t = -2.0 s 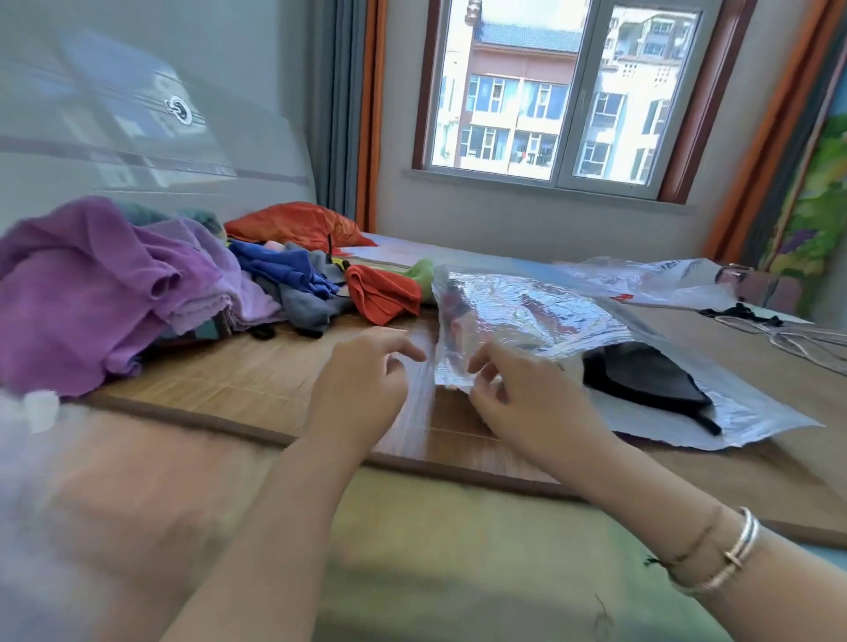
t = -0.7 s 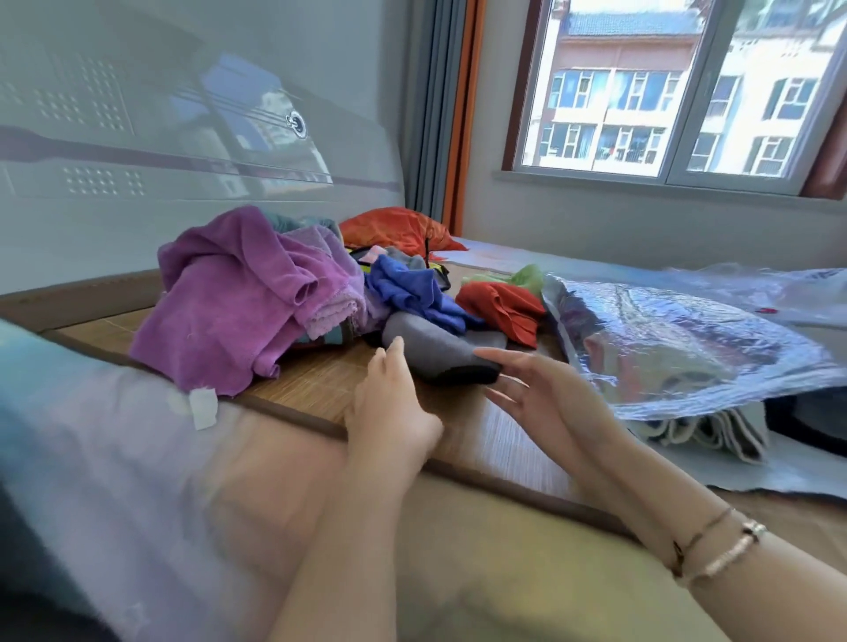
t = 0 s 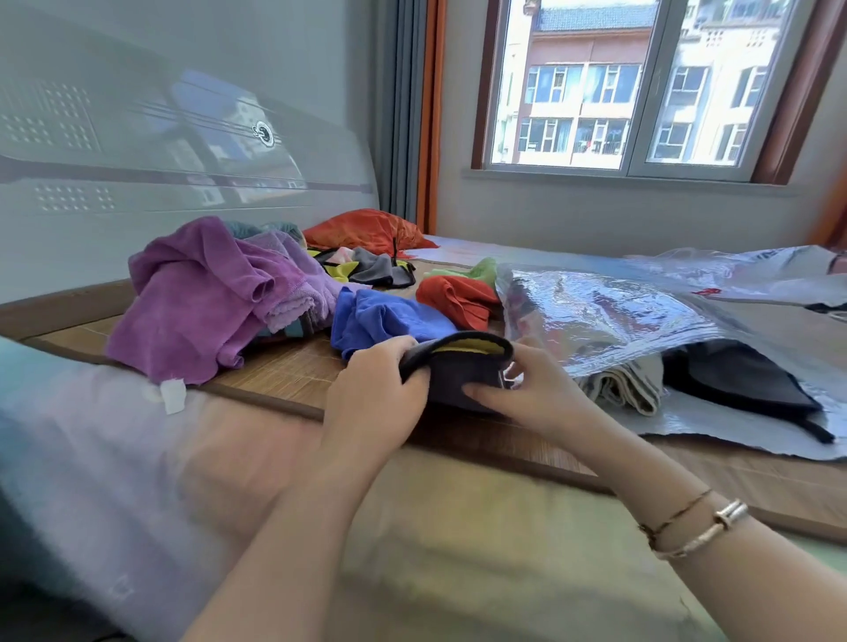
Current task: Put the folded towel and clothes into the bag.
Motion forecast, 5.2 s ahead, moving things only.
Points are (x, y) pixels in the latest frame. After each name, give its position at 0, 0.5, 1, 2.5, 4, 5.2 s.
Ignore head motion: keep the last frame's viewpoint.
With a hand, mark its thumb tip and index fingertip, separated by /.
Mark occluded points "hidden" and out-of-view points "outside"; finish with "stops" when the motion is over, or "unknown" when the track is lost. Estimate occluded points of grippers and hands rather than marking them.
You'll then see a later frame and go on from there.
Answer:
grey cloth with black trim: (458, 371) (473, 372) (474, 386) (640, 455) (738, 379) (720, 381)
left hand: (422, 360)/(418, 376) (408, 366)/(391, 354) (409, 347)/(400, 351) (511, 310)/(496, 342) (647, 369)/(669, 321) (517, 392)/(549, 373)
right hand: (463, 389)/(459, 369) (519, 350)/(506, 353) (531, 362)/(543, 342) (687, 347)/(672, 351) (647, 403)/(660, 357) (574, 410)/(577, 414)

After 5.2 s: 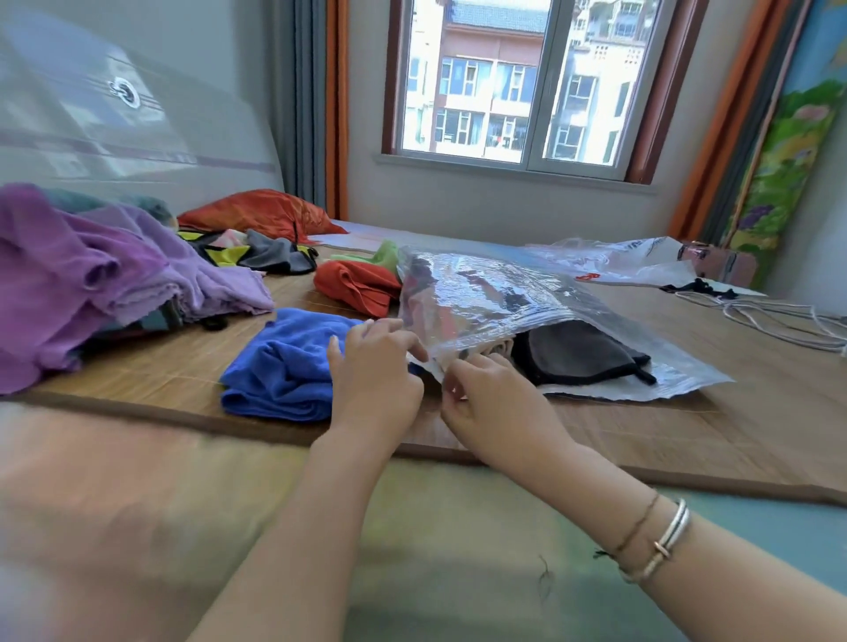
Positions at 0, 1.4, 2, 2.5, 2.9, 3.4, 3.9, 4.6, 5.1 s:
royal blue towel: (294, 364) (306, 374) (386, 342) (497, 358) (487, 365) (506, 385) (574, 425) (524, 403) (561, 358)
clear and silver plastic bag: (523, 318) (523, 318) (523, 318) (523, 318) (523, 318) (523, 318) (523, 318) (517, 288) (531, 290)
left hand: (394, 374)/(426, 354) (273, 337)/(262, 344) (358, 300)/(368, 273) (425, 354)/(404, 341) (448, 331)/(426, 346) (501, 264)/(518, 310) (558, 366)/(561, 349) (499, 323)/(518, 284) (526, 309)/(566, 279)
right hand: (446, 388)/(451, 391) (263, 387)/(284, 338) (441, 297)/(422, 287) (588, 290)/(590, 299) (598, 273)/(605, 288) (572, 348)/(493, 357) (601, 382)/(604, 351) (556, 343)/(548, 330) (583, 318)/(600, 326)

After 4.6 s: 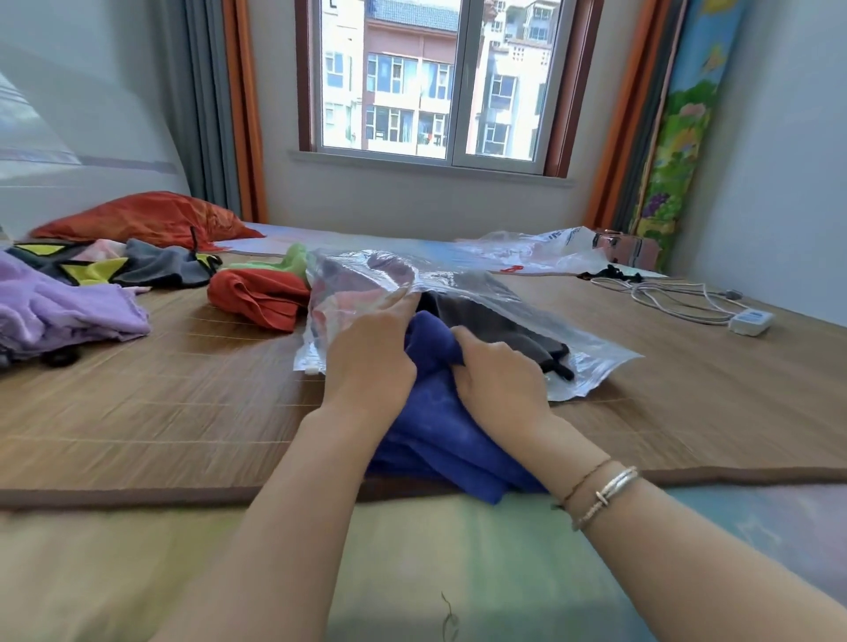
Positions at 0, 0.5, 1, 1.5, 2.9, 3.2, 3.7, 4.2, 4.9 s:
royal blue towel: (439, 413) (478, 359) (529, 339) (503, 328) (490, 339) stops
red-orange cloth: (259, 295) (259, 295) (259, 295) (259, 295) (259, 295) (249, 295) (203, 390) (329, 391) (432, 361)
clear and silver plastic bag: (430, 289) (449, 286) (441, 287) (422, 274) (438, 296) stops
left hand: (396, 333)/(416, 288) (427, 315)/(467, 279) (461, 313)/(532, 281) (432, 300)/(500, 274) (90, 403)/(125, 369) (95, 394)/(130, 367) (147, 419)/(97, 354) (304, 384)/(303, 352) (361, 341)/(389, 286)
right hand: (462, 348)/(454, 334) (492, 317)/(512, 324) (474, 336)/(481, 302) (451, 318)/(464, 295) (224, 327)/(232, 329) (223, 322)/(223, 337) (205, 384)/(194, 425) (333, 425)/(361, 365) (464, 356)/(478, 328)

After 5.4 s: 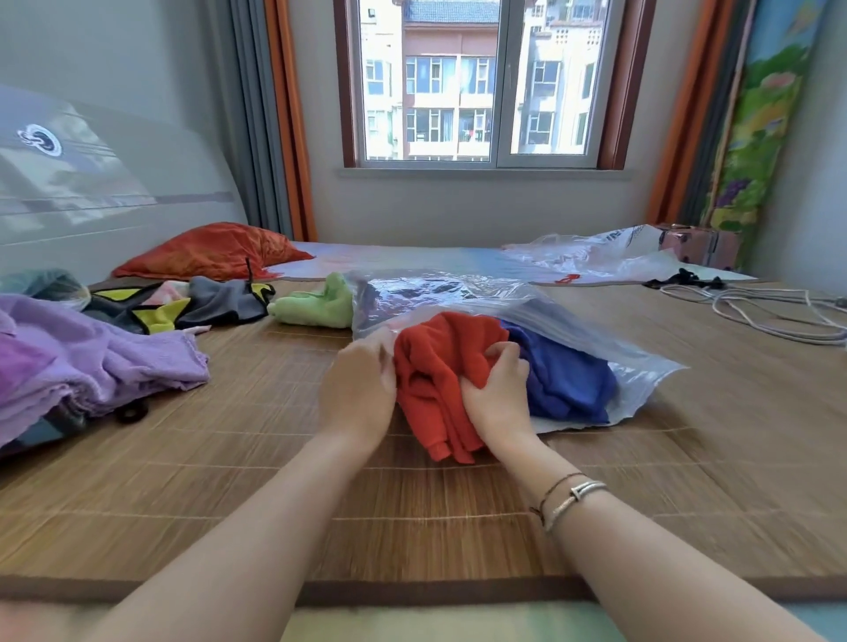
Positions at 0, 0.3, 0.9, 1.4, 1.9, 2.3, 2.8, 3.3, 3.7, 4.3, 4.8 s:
red-orange cloth: (443, 377) (435, 381) (424, 329) (416, 358) (422, 380) stops
magenta towel: (20, 360) (20, 360) (20, 360) (20, 360) (20, 360) (20, 360) outside outside (182, 625) outside outside
clear and silver plastic bag: (483, 304) (476, 311) (497, 335) (485, 315) (477, 313) stops
left hand: (391, 348)/(393, 361) (380, 365)/(380, 370) (369, 368)/(367, 378) (370, 341)/(359, 355) (217, 427)/(208, 414) outside outside outside (202, 492)/(176, 474) (184, 484)/(168, 446) (225, 479)/(243, 387)
right hand: (458, 377)/(481, 358) (441, 418)/(431, 389) (393, 384)/(398, 374) (400, 381)/(388, 385) (311, 472)/(297, 459) (65, 465)/(73, 431) outside (173, 346)/(141, 360) (386, 443)/(362, 448) (410, 459)/(401, 468) (352, 446)/(305, 356)

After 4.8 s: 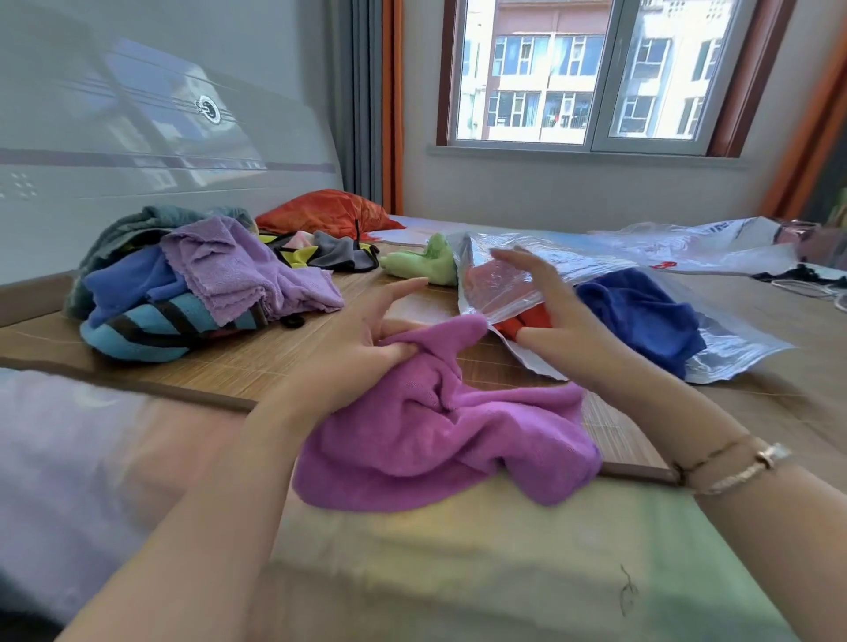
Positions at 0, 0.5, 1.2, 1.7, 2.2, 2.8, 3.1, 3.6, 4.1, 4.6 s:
magenta towel: (437, 426) (447, 377) (356, 339) (351, 420) (348, 413) (368, 398) (356, 391) (426, 402) (382, 408) (382, 405)
left hand: (411, 346)/(431, 279) (356, 349)/(337, 344) (216, 335)/(234, 330) (230, 418)/(218, 424) (261, 366)/(245, 375) (339, 344)/(335, 318) (384, 386)/(368, 356) (395, 331)/(402, 333) (347, 347)/(340, 340) (358, 351)/(335, 379)
right hand: (508, 333)/(483, 258) (494, 214)/(497, 214) (470, 309)/(448, 306) (449, 384)/(447, 393) (416, 350)/(424, 353) (437, 354)/(476, 357) (431, 355)/(438, 382) (443, 306)/(451, 306) (411, 342)/(401, 339) (411, 325)/(392, 327)

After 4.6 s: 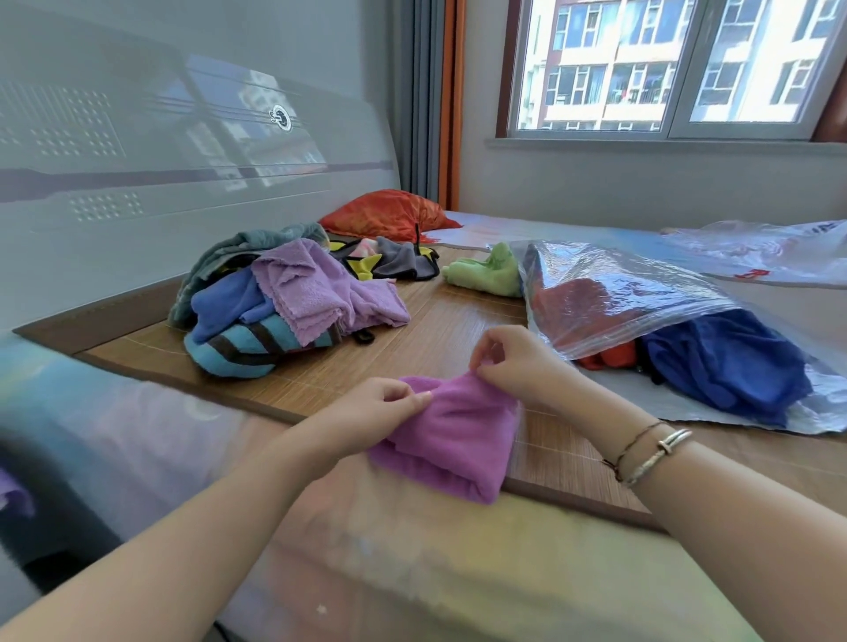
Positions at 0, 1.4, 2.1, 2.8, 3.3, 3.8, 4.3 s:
magenta towel: (453, 434) (641, 438) (599, 348) (593, 316) (587, 320) (597, 342) (597, 342)
clear and silver plastic bag: (635, 302) (635, 302) (667, 307) (657, 308) (648, 302) (619, 294) (619, 294)
left hand: (438, 392)/(416, 420) (573, 364)/(532, 334) (589, 310)/(576, 329) (592, 288)/(585, 319) (577, 295)/(559, 322) (431, 353)/(429, 353) (300, 326)/(267, 311)
right hand: (486, 362)/(469, 366) (651, 408)/(650, 402) (627, 358)/(631, 348) (558, 326)/(557, 305) (559, 340)/(545, 318) (509, 363)/(513, 373) (366, 384)/(374, 357)

